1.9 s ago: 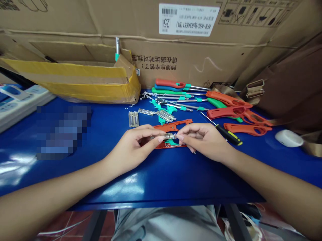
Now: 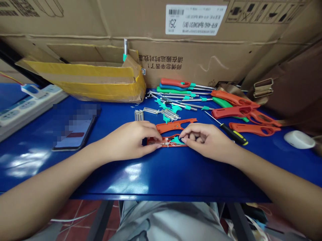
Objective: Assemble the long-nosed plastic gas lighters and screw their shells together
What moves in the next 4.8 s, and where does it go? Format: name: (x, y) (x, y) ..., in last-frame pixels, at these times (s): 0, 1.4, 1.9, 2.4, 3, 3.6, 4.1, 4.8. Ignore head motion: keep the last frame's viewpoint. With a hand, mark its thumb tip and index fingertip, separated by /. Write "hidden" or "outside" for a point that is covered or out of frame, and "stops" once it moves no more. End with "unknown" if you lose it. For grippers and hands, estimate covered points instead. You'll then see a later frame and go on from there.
clear gas canister: (160, 142) (166, 143) (167, 144) (167, 144) (166, 144) (165, 143) (161, 142) (166, 140)
left hand: (159, 146)/(165, 145) (165, 145)/(173, 146) (165, 145)/(172, 147) (165, 146)/(174, 147) (163, 147)/(174, 147) (164, 144)/(170, 143) (159, 141)/(159, 143) (162, 144)/(171, 143)
right hand: (182, 140)/(181, 141) (186, 143)/(182, 145) (185, 143)/(182, 145) (184, 144)/(182, 146) (187, 143)/(182, 145) stops

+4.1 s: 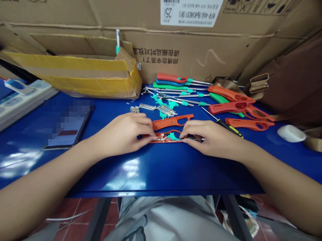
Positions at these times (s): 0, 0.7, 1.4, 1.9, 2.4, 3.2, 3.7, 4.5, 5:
orange lighter shell half: (171, 121) (171, 121) (171, 121) (171, 121) (171, 121) (171, 121) (170, 124) (167, 133) (165, 139)
left hand: (156, 138)/(155, 140) (159, 140)/(168, 139) (159, 139)/(165, 135) (159, 140)/(165, 136) (162, 144)/(166, 138) (159, 140)/(166, 136) (154, 129)/(159, 128) (160, 140)/(162, 129) (156, 147)/(157, 138)
right hand: (185, 140)/(181, 142) (185, 139)/(180, 141) (178, 153)/(166, 141) (178, 153)/(164, 142) (182, 137)/(175, 132) (185, 140)/(185, 139) (189, 130)/(183, 130) (182, 127)/(180, 124) (179, 144)/(172, 135)

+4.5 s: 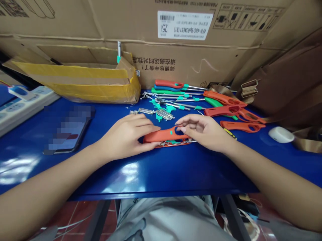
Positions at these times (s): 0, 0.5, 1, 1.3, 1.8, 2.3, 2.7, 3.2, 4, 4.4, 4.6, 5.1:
orange lighter body with metal nozzle and teal trigger: (169, 143) (165, 144) (165, 144) (165, 144) (166, 144) (165, 139) (163, 134) (165, 143) (165, 137) (165, 136) (158, 130) (153, 126)
orange lighter shell half: (165, 135) (163, 141) (163, 141) (163, 142) (164, 141) (164, 136) (162, 132) (164, 140) (164, 135) (164, 134) (157, 129) (152, 125)
left hand: (159, 143)/(160, 132) (155, 149)/(155, 140) (153, 150)/(155, 143) (150, 150)/(150, 144) (160, 149)/(156, 145) (155, 145)/(154, 142) (159, 123)/(149, 139) (163, 150)/(167, 143) (157, 146)/(163, 138) (153, 140)/(159, 135) (145, 136)/(151, 134) (142, 132)/(140, 132)
right hand: (179, 129)/(177, 127) (176, 147)/(169, 137) (174, 147)/(169, 136) (175, 147)/(169, 138) (175, 146)/(175, 145) (179, 142)/(181, 140) (176, 145)/(171, 128) (175, 148)/(170, 140) (181, 142)/(187, 143) (180, 139)/(189, 139) (188, 136)/(194, 132) (192, 132)/(194, 134)

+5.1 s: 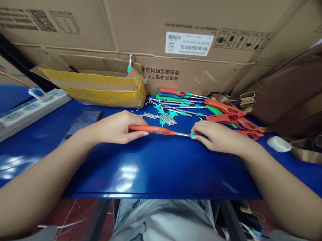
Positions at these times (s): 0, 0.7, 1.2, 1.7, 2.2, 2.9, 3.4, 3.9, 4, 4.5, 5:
orange lighter body with metal nozzle and teal trigger: (157, 130) (164, 136) (165, 136) (168, 136) (166, 134) (167, 132) (173, 117) (187, 106) (186, 106) (187, 107) (179, 110)
left hand: (148, 135)/(145, 134) (161, 142)/(146, 145) (165, 135)/(160, 148) (164, 140)/(162, 141) (161, 137)/(159, 132) (164, 137)/(163, 129) (160, 126)/(160, 110) (184, 119)/(179, 102) (183, 118)/(180, 103) (185, 120)/(180, 105) (186, 134)/(179, 116)
right hand: (194, 137)/(195, 139) (185, 140)/(187, 143) (186, 138)/(188, 141) (185, 139)/(183, 137) (182, 137)/(182, 135) (185, 133)/(183, 134) (194, 123)/(192, 125) (205, 116)/(205, 118) (205, 116)/(203, 117) (204, 117)/(202, 115) (197, 114)/(194, 115)

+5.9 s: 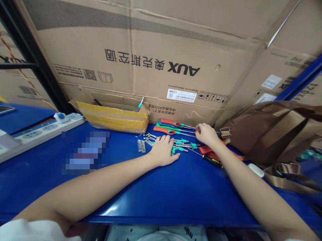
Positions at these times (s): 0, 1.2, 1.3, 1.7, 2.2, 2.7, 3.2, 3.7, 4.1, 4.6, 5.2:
orange lighter shell half: hidden (171, 167) (173, 165) (171, 163) (171, 165) (171, 163) (178, 155) (173, 178) (176, 177) (174, 175) (168, 167)
orange lighter shell half: hidden (171, 171) (173, 168) (171, 166) (171, 168) (171, 166) (171, 164) (169, 161) (170, 156) stops
metal nozzle tube with white wires: hidden hidden hidden hidden hidden hidden hidden hidden hidden (184, 145) (185, 155)
left hand: (180, 154)/(174, 141) (164, 152)/(168, 152) (169, 161)/(171, 158) (163, 167)/(165, 161) (160, 170)/(163, 164) (161, 170)/(166, 161) (163, 170)/(166, 151) (160, 165)/(163, 157) (167, 173)/(169, 167) (164, 182)/(170, 175) (157, 173)/(160, 167)
right hand: (194, 132)/(196, 129) (173, 174)/(172, 169) (173, 173)/(172, 167) (176, 171)/(172, 159) (175, 176)/(176, 162) (178, 171)/(177, 166) (183, 152)/(184, 158) (178, 172)/(182, 175) (187, 150)/(184, 147) (189, 146)/(189, 147) (187, 157)/(192, 160)

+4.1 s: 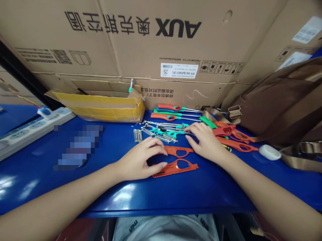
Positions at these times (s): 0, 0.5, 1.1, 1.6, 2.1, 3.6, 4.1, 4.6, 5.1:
orange lighter shell half: (174, 169) (173, 166) (166, 158) (165, 159) (164, 159) stops
metal nozzle tube with white wires: hidden (185, 131) (186, 142) (184, 151) (183, 144) (185, 156) (185, 155) (184, 157) (180, 158)
left hand: (165, 163)/(168, 157) (163, 173)/(170, 165) (155, 163)/(159, 157) (159, 167)/(159, 156) (156, 163)/(154, 158) (158, 161)/(155, 158) (160, 162)/(159, 152) (160, 161)/(164, 152) (159, 160)/(162, 152)
right hand: (188, 136)/(185, 134) (191, 131)/(191, 132) (188, 144)/(194, 146) (186, 153)/(188, 152) (188, 148)/(188, 148) (193, 156)/(194, 161) (185, 153)/(185, 155) (183, 155)/(186, 159) (181, 163)/(178, 161)

